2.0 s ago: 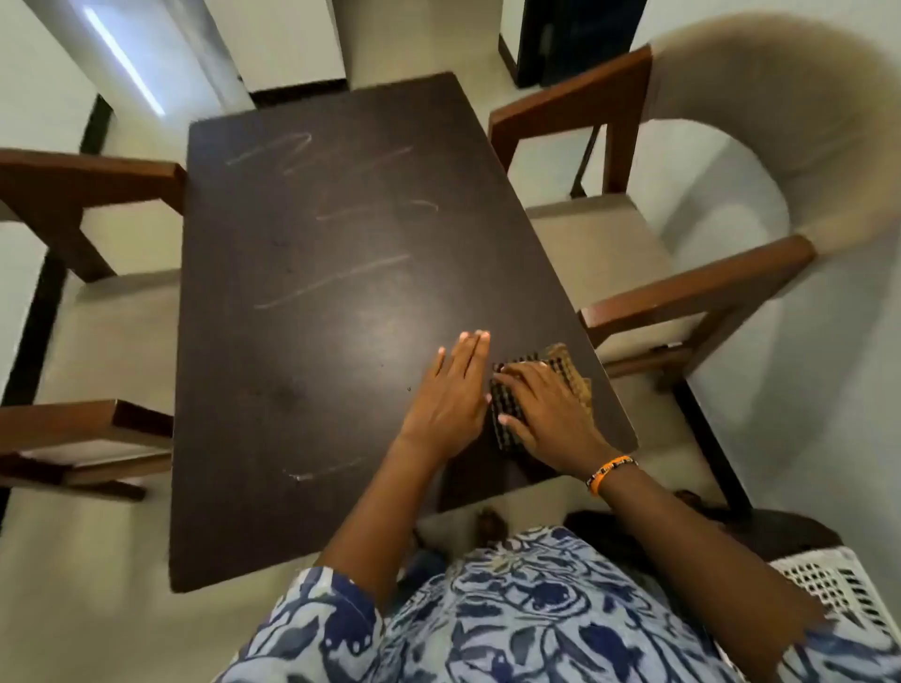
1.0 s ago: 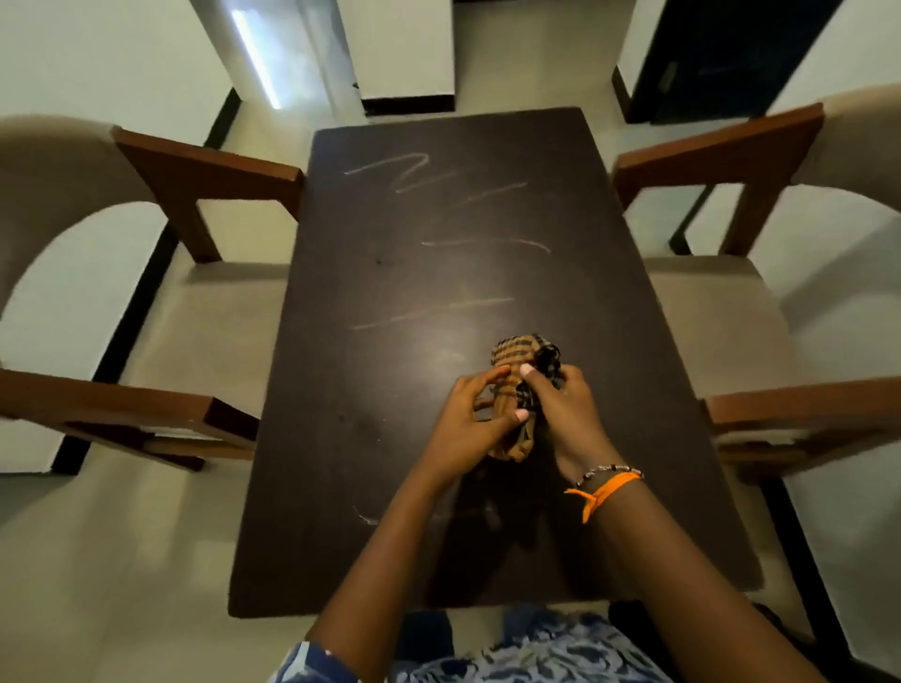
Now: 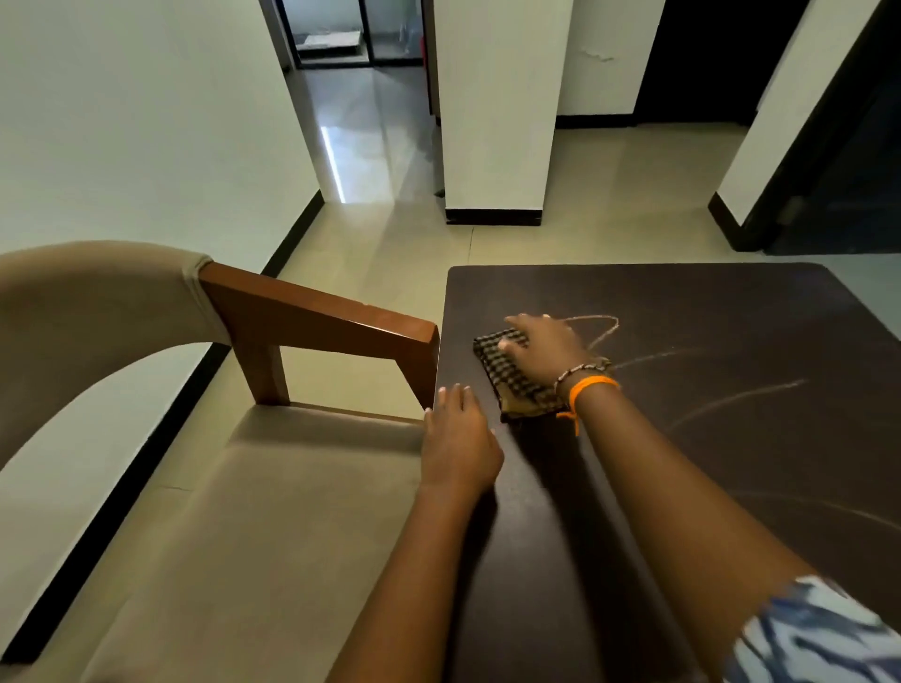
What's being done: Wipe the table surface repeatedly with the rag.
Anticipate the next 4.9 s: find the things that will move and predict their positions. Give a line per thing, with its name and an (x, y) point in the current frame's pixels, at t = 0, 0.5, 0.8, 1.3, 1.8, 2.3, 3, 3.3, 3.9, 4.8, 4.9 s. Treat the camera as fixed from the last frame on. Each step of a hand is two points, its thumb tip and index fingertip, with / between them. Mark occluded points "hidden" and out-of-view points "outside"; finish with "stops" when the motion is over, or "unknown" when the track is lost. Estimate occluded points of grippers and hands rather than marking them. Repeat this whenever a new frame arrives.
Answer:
checkered brown rag: (521, 373) (676, 338) (573, 328) (668, 310) (475, 296) (565, 284) (618, 290) (472, 306) (645, 313) (842, 310) (840, 311)
left hand: (490, 422)/(469, 375) (535, 433)/(486, 360) (532, 435)/(487, 361) (538, 436)/(489, 360) (532, 433)/(489, 356) (536, 435)/(491, 356) (535, 436)/(487, 358) (532, 439)/(497, 384) (538, 438)/(488, 361) (743, 410)/(678, 371) (742, 414)/(678, 373)
right hand: (500, 338)/(509, 319) (623, 333)/(627, 303) (521, 327)/(522, 296) (620, 304)/(648, 283) (441, 310)/(435, 285) (522, 283)/(534, 257) (580, 290)/(590, 268) (441, 320)/(435, 294) (603, 315)/(607, 286) (804, 312)/(798, 281) (802, 311)/(799, 280)

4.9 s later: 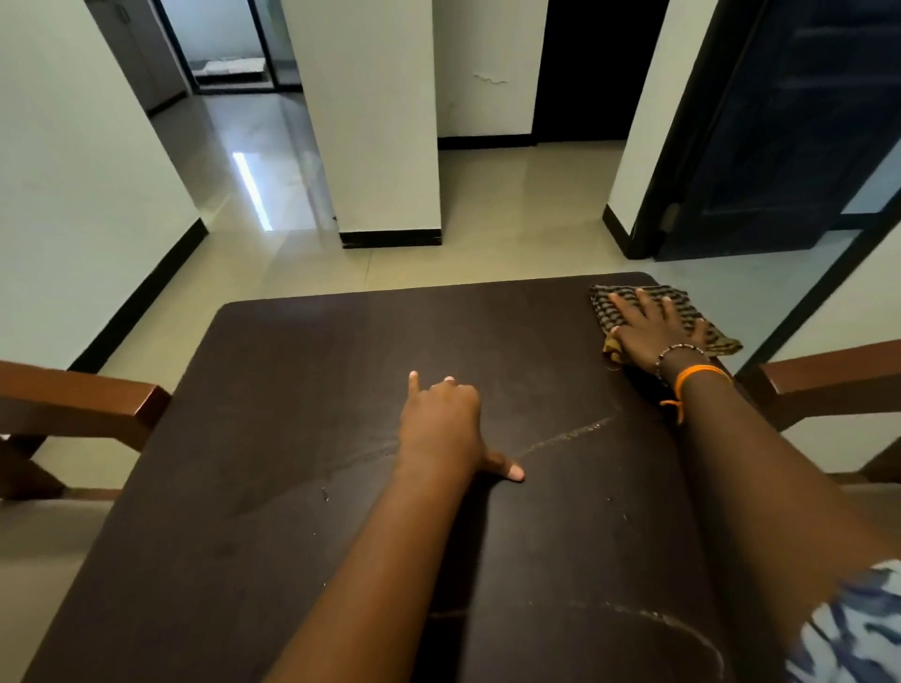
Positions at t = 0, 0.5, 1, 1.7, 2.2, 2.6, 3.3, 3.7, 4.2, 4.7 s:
checkered brown rag: (656, 323) (477, 306) (646, 294) (677, 335) (511, 378) (699, 382) (653, 406) (688, 408) (636, 422) (595, 427)
left hand: (526, 472)/(464, 419) (519, 469)/(465, 390) (524, 472)/(465, 380) (525, 472)/(464, 377) (521, 484)/(457, 384) (518, 546)/(460, 414) (512, 548)/(457, 417) (512, 544)/(457, 415) (510, 544)/(457, 416) (483, 546)/(415, 413)
right hand: (618, 326)/(616, 291) (448, 319)/(432, 292) (605, 295)/(607, 268) (644, 340)/(635, 304) (472, 405)/(456, 359) (664, 388)/(658, 344) (608, 420)/(598, 367) (638, 418)/(633, 368) (591, 443)/(584, 384) (542, 442)/(543, 385)

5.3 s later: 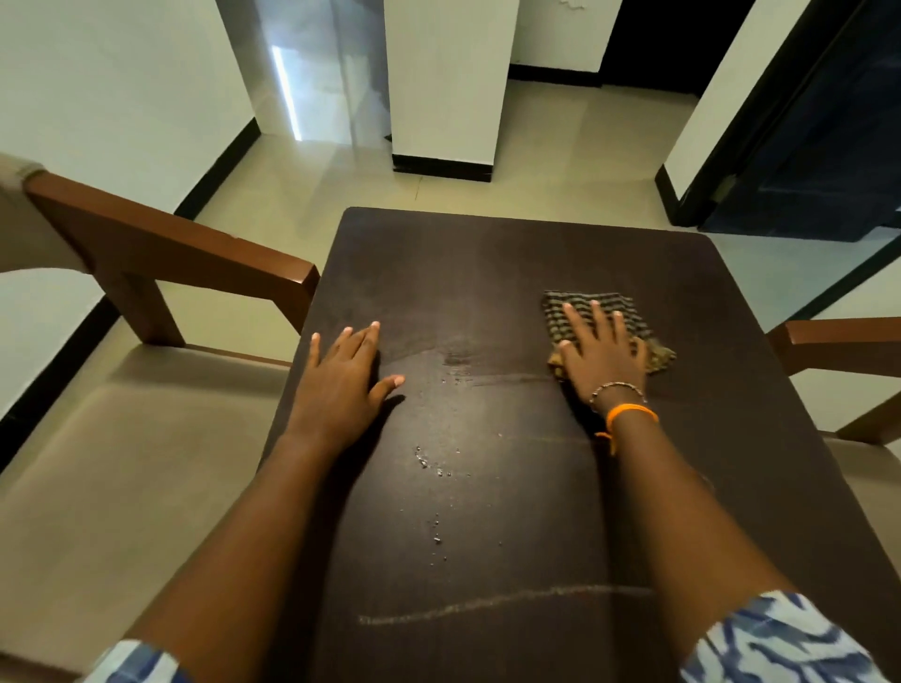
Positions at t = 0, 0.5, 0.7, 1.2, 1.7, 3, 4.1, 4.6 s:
checkered brown rag: (601, 334) (366, 316) (381, 311) (424, 290) (344, 342) (490, 351) (572, 385) (549, 392)
left hand: (403, 370)/(375, 312) (282, 368)/(266, 336) (295, 369)/(287, 340) (292, 366)/(288, 342) (253, 385)/(267, 376) (274, 400)/(276, 397) (275, 400)/(288, 383) (459, 400)/(473, 364)
right hand: (565, 340)/(569, 302) (323, 333)/(327, 292) (347, 327)/(346, 287) (377, 294)/(393, 259) (299, 361)/(300, 315) (451, 360)/(457, 318) (527, 385)/(538, 344) (508, 405)/(508, 354)

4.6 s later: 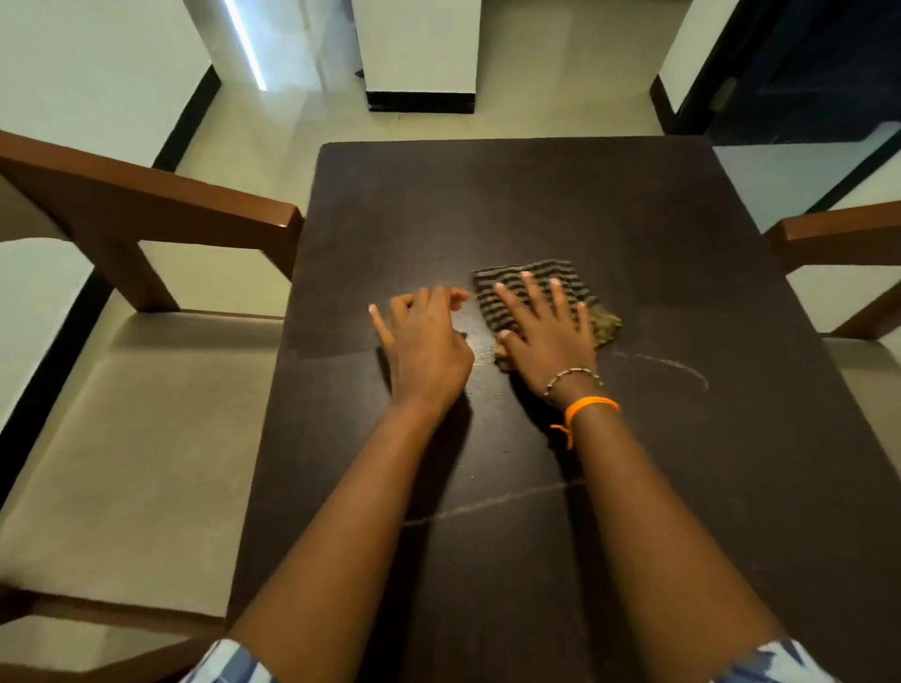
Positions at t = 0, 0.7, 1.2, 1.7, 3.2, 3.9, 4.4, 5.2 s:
checkered brown rag: (541, 310) (603, 308) (763, 305) (797, 349) (787, 388) (817, 390) (577, 388) (514, 385)
left hand: (452, 323)/(463, 287) (582, 404)/(554, 330) (662, 429)/(629, 321) (659, 429)/(630, 321) (603, 463)/(570, 355) (601, 461)/(569, 353) (519, 437)/(474, 363) (365, 407)/(361, 442)
right hand: (502, 328)/(498, 277) (562, 329)/(560, 278) (726, 314)/(729, 269) (757, 355)/(762, 307) (725, 372)/(745, 327) (760, 380)/(773, 334) (520, 397)/(526, 342) (454, 392)/(468, 342)

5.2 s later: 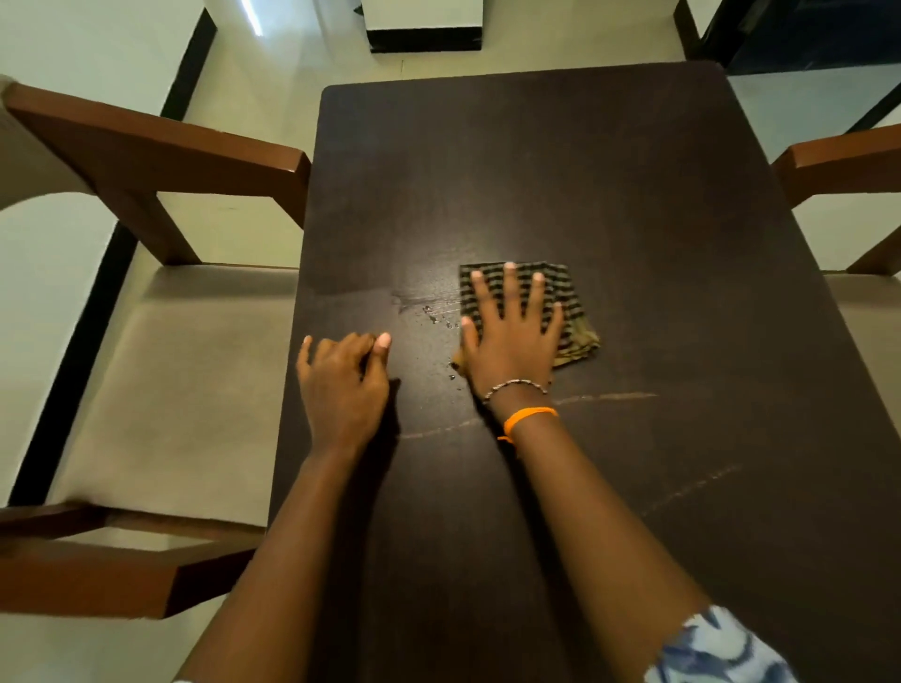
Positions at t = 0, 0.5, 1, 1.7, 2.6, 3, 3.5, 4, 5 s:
checkered brown rag: (521, 315) (538, 309) (393, 300) (347, 229) (474, 331) (330, 350) (507, 339) (398, 361) (592, 355)
left hand: (384, 331)/(382, 364) (307, 363)/(289, 338) (272, 372)/(285, 346) (268, 379)/(290, 356) (278, 398)/(312, 410) (270, 404)/(297, 415) (271, 419)/(290, 398) (299, 423)/(294, 382) (577, 477)/(520, 355)
right hand: (465, 322)/(478, 276) (490, 317)/(495, 272) (342, 306)/(351, 258) (302, 242)/(300, 203) (428, 341)/(440, 297) (285, 380)/(278, 333) (460, 340)/(476, 294) (361, 393)/(349, 343) (554, 381)/(544, 327)

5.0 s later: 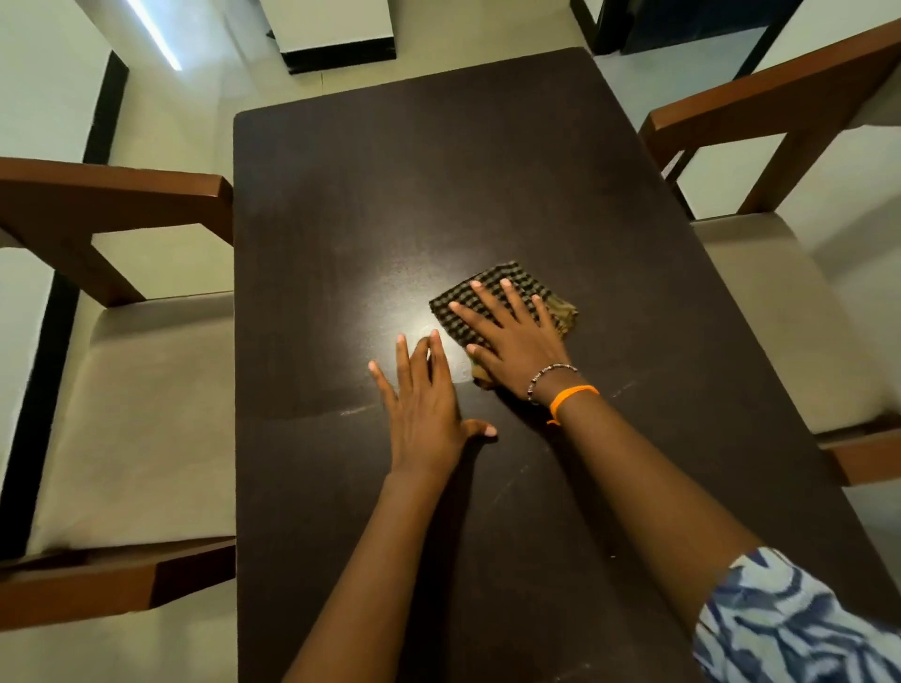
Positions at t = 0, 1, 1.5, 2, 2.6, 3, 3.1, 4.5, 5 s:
checkered brown rag: (500, 315) (587, 267) (682, 258) (735, 354) (727, 335) (738, 360) (721, 347) (625, 371) (672, 370)
left hand: (498, 419)/(431, 324) (600, 414)/(535, 320) (618, 436)/(566, 327) (616, 435)/(566, 327) (618, 436)/(566, 328) (619, 435)/(565, 329) (619, 434)/(566, 328) (564, 475)/(515, 367) (559, 470)/(513, 360)
right hand: (472, 344)/(456, 299) (556, 292)/(543, 245) (646, 271)/(642, 227) (691, 371)/(690, 319) (688, 358)/(680, 308) (696, 372)/(683, 322) (675, 359)/(667, 310) (591, 400)/(568, 346) (619, 381)/(623, 327)

